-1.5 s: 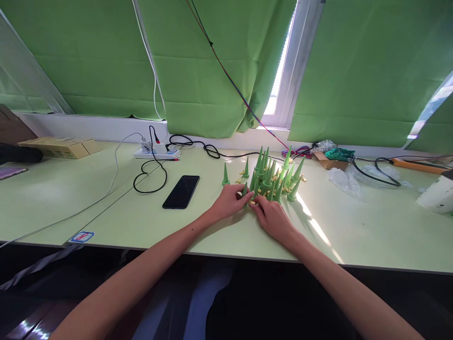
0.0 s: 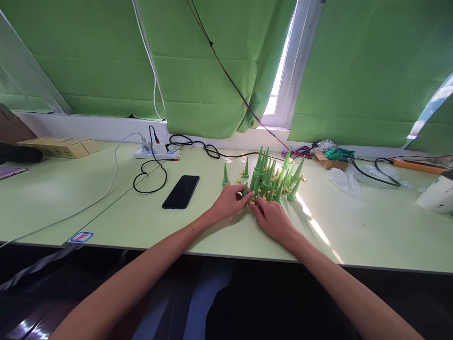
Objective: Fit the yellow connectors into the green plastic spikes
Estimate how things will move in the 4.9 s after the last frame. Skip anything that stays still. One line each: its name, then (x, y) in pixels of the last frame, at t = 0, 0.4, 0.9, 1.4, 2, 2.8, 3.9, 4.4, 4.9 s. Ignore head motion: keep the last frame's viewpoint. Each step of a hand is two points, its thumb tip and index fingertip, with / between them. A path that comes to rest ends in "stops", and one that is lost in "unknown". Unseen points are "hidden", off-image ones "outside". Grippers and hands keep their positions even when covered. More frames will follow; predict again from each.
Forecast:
left hand: (255, 194)/(247, 202) (254, 193)/(246, 202) (255, 193)/(248, 202) (255, 193)/(245, 202) (255, 194)/(247, 203) (255, 198)/(249, 205) (227, 175)/(223, 169) (233, 178)/(230, 180) (234, 185)/(233, 185)
right hand: (252, 205)/(254, 211) (252, 206)/(252, 205) (253, 203)/(256, 212) (253, 206)/(253, 205) (253, 205)/(254, 209) (254, 208)/(254, 208) (251, 208)/(256, 218) (253, 209)/(258, 221) (256, 205)/(261, 218)

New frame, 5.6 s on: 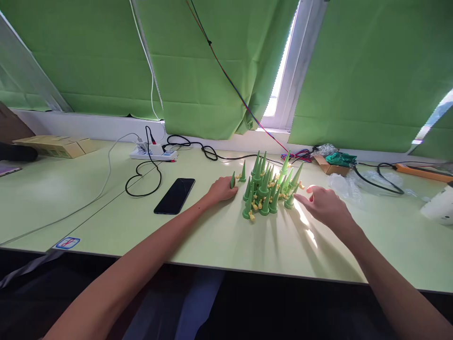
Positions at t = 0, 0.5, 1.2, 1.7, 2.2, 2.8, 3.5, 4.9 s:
green plastic spike: (248, 207) (248, 207) (255, 212) (258, 213) (258, 213) (258, 213) (258, 213) hidden
green plastic spike: (233, 181) (237, 189) (255, 204) (256, 203) (245, 194) (231, 184) (239, 198) (226, 181)
yellow connector: (252, 216) (252, 216) (256, 223) (258, 224) (258, 224) (258, 224) hidden hidden
left hand: (237, 188)/(234, 189) (240, 198)/(239, 197) (249, 209)/(249, 204) (250, 207)/(253, 200) (241, 200)/(243, 198) (238, 191)/(238, 195) (242, 200)/(244, 198) (238, 185)/(230, 189)

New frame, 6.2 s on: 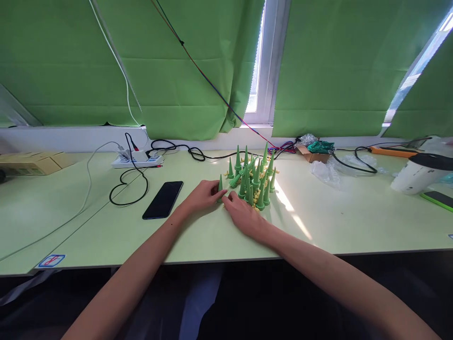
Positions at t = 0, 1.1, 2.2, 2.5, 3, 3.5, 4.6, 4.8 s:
left hand: (227, 192)/(215, 196) (226, 192)/(215, 196) (223, 186)/(213, 192) (222, 187)/(214, 192) (223, 184)/(213, 192) (222, 182)/(213, 192) (225, 185)/(225, 186) (224, 187)/(224, 187)
right hand: (235, 205)/(225, 204) (237, 204)/(226, 198) (231, 200)/(221, 190) (227, 199)/(219, 188) (225, 197)/(220, 192) (225, 190)/(221, 190) (227, 184)/(225, 187) (227, 184)/(224, 187)

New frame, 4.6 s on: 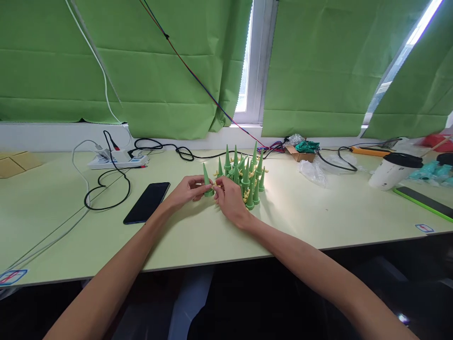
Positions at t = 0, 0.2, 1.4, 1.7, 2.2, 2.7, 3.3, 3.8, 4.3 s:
green plastic spike: (207, 182) (207, 182) (229, 200) (230, 198) (230, 200) (230, 200) (229, 200) (231, 201) (234, 196)
yellow connector: (214, 186) (214, 186) (237, 205) (237, 205) (237, 206) (236, 206) (236, 203) (237, 200) (241, 193)
left hand: (213, 186)/(214, 187) (212, 189)/(213, 189) (234, 209)/(233, 209) (233, 210)/(229, 211) (232, 211)/(227, 213) (234, 211)/(231, 212) (233, 207)/(233, 207) (232, 206)/(237, 203) (231, 190)/(227, 202)
right hand: (216, 185)/(213, 188) (216, 185)/(213, 189) (237, 205)/(238, 206) (239, 206)/(239, 206) (239, 206)/(241, 210) (240, 203)/(245, 213) (238, 201)/(241, 208) (238, 197)/(246, 210) (242, 192)/(245, 202)

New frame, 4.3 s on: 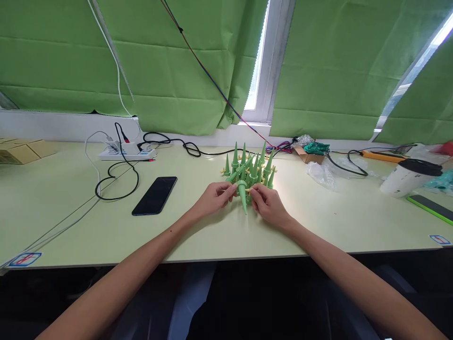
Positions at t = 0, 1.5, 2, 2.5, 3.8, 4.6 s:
left hand: (239, 187)/(234, 199) (239, 193)/(233, 198) (240, 191)/(230, 205) (241, 201)/(235, 204) (242, 199)/(231, 210) (237, 195)/(237, 192)

